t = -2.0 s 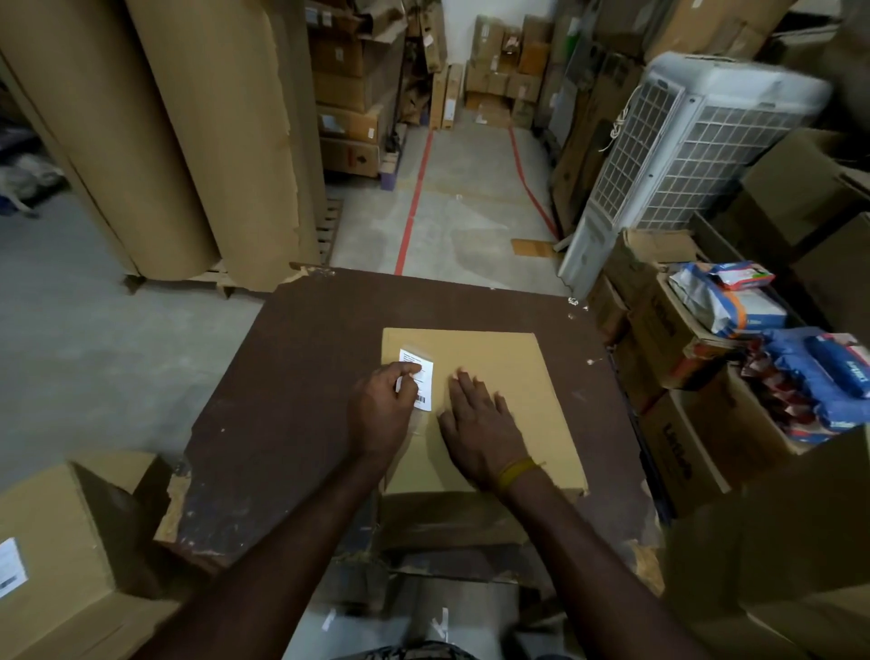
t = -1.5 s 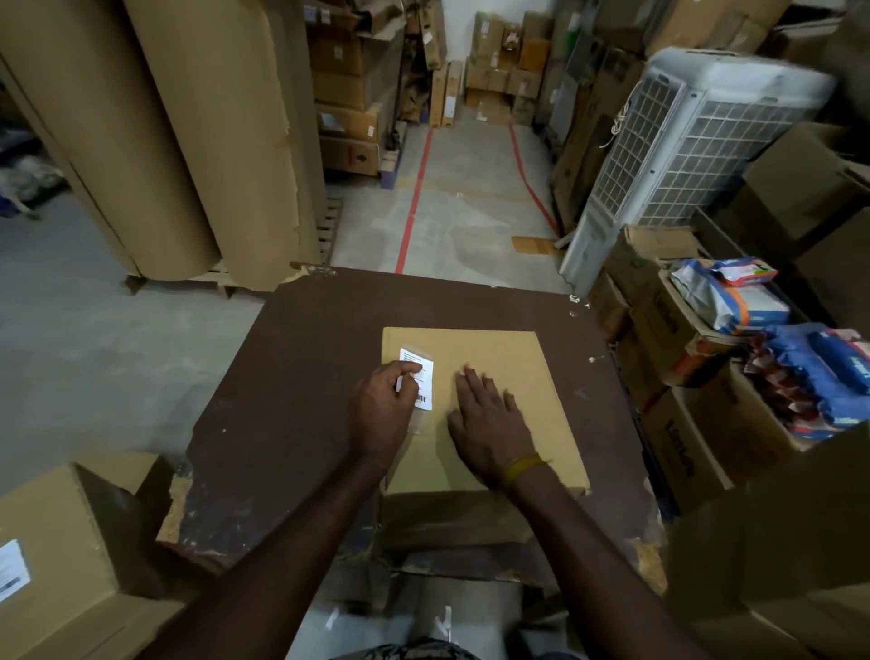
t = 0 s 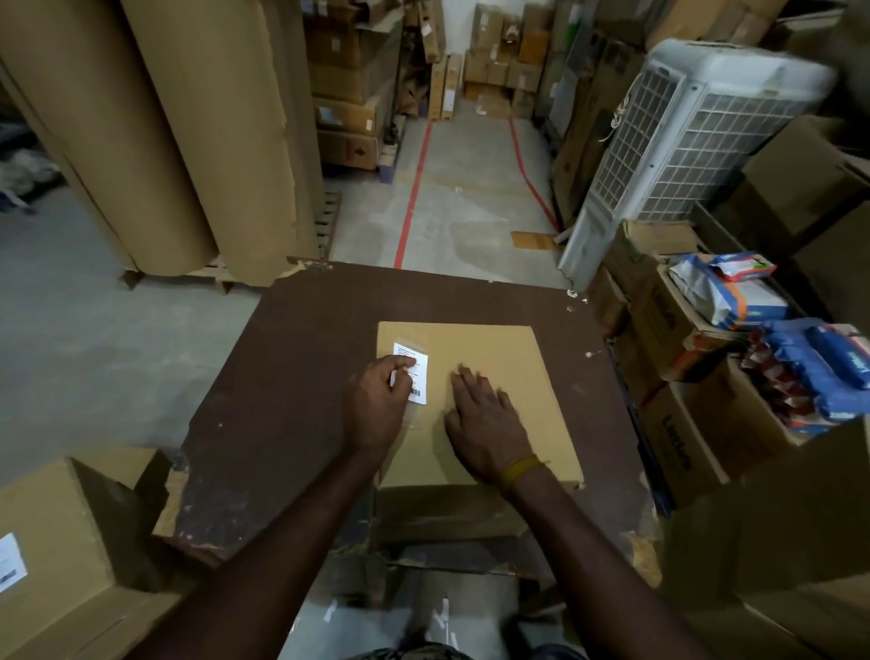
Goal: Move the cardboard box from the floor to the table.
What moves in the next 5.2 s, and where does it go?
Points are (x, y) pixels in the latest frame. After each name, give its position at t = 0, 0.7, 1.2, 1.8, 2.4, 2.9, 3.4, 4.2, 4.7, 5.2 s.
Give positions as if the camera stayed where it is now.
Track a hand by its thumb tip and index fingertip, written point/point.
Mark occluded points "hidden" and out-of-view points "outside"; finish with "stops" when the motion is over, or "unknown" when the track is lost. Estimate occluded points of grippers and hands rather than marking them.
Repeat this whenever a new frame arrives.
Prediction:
right hand: (448, 407)/(456, 368) (447, 450)/(451, 402) (447, 458)/(449, 410) (447, 437)/(452, 395) (443, 411)/(454, 373) (441, 414)/(451, 377) (438, 411)/(450, 377) (438, 466)/(446, 434) (440, 460)/(435, 409) (465, 417)/(461, 383)

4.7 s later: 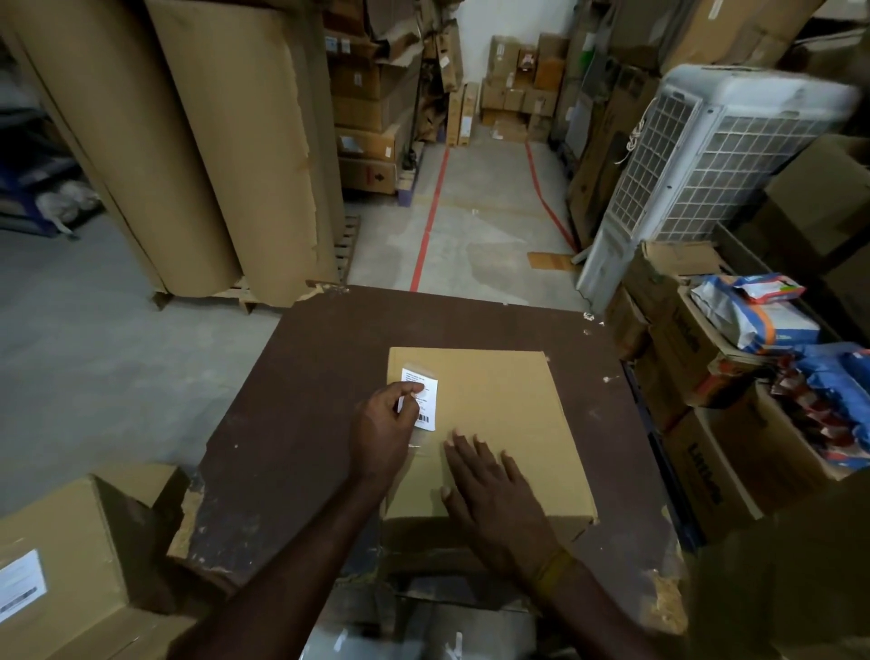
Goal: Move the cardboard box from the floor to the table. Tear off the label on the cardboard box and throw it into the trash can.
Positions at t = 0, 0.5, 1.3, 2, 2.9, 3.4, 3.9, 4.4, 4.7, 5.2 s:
brown cardboard box: (483, 446) (483, 446) (478, 548) outside outside outside outside outside hidden hidden
white barcode label with clear tape: (420, 399) (429, 401) (433, 500) outside outside outside outside hidden hidden hidden
left hand: (408, 399)/(420, 388) (416, 402)/(429, 390) (410, 508)/(429, 489) outside outside outside outside outside outside outside
right hand: (447, 492)/(444, 437) (475, 446)/(472, 410) (539, 592)/(593, 571) outside outside outside outside outside outside outside

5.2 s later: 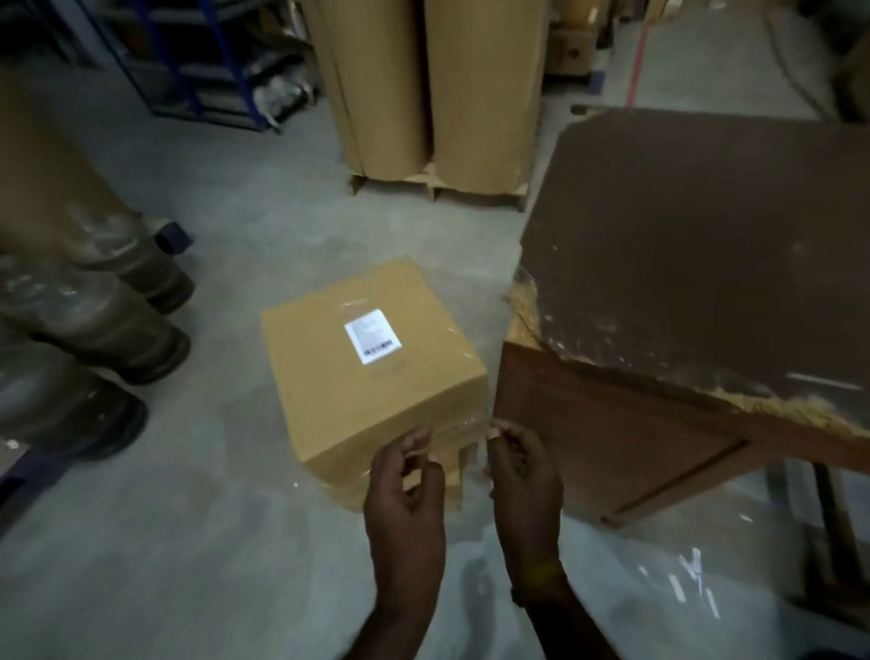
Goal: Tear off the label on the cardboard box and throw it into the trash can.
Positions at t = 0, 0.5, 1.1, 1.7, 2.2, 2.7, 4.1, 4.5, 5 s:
brown cardboard box: (377, 374) (378, 367) (529, 167) outside stops
left hand: (429, 454)/(429, 428) (326, 388)/(295, 366) (407, 200)/(356, 108) outside outside outside outside stops
right hand: (493, 435)/(488, 426) (427, 377)/(461, 355) (696, 149)/(747, 87) outside outside outside outside outside outside

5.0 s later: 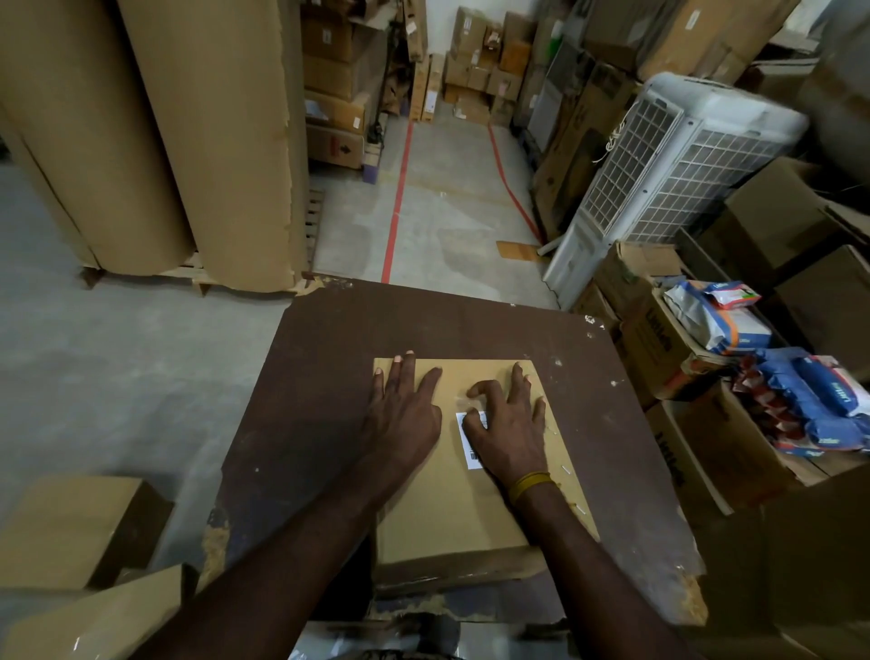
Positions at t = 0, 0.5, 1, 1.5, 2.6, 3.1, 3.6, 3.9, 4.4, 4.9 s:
white barcode label with clear tape: (470, 440) (470, 440) (470, 440) (470, 440) (480, 434) (487, 431) (435, 378) (436, 389) stops
left hand: (432, 402)/(435, 360) (432, 401)/(435, 357) (433, 401)/(435, 359) (432, 402)/(435, 360) (434, 397)/(439, 364) (483, 419)/(472, 425) (428, 368)/(427, 362) (427, 375)/(415, 341) (424, 373)/(428, 370) (423, 372)/(429, 371)
right hand: (470, 415)/(475, 394) (470, 412)/(462, 393) (474, 413)/(476, 387) (480, 410)/(481, 395) (500, 395)/(494, 394) (520, 374)/(507, 375) (475, 444)/(481, 407) (466, 476)/(474, 426) (464, 463)/(474, 422) (463, 449)/(477, 408)

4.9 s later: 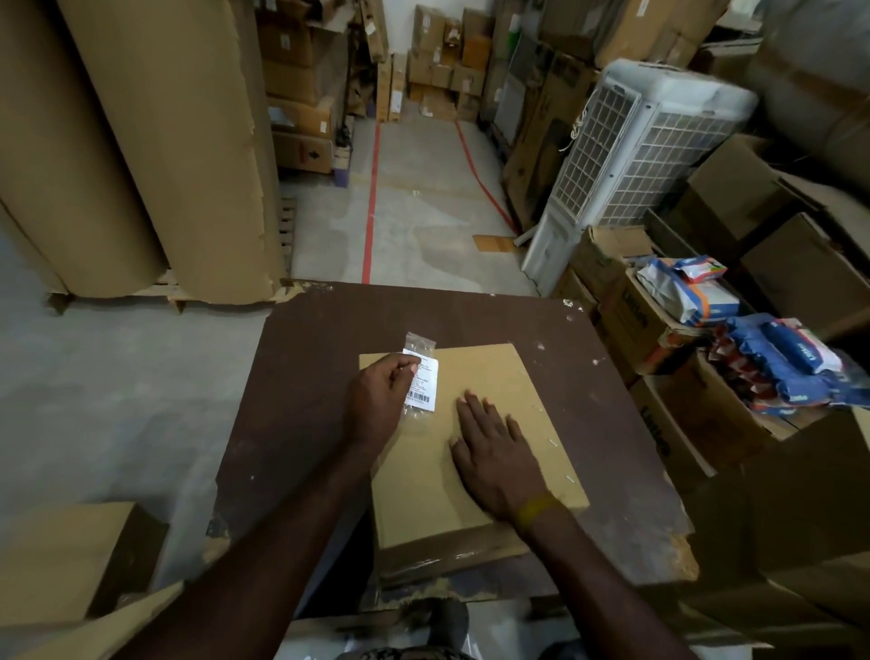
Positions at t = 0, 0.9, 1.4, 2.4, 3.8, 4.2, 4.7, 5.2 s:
right hand: (454, 433)/(464, 394) (446, 468)/(449, 418) (461, 499)/(452, 440) (480, 476)/(484, 426) (448, 430)/(452, 392) (453, 427)/(455, 389) (477, 406)/(481, 369) (521, 405)/(536, 370)

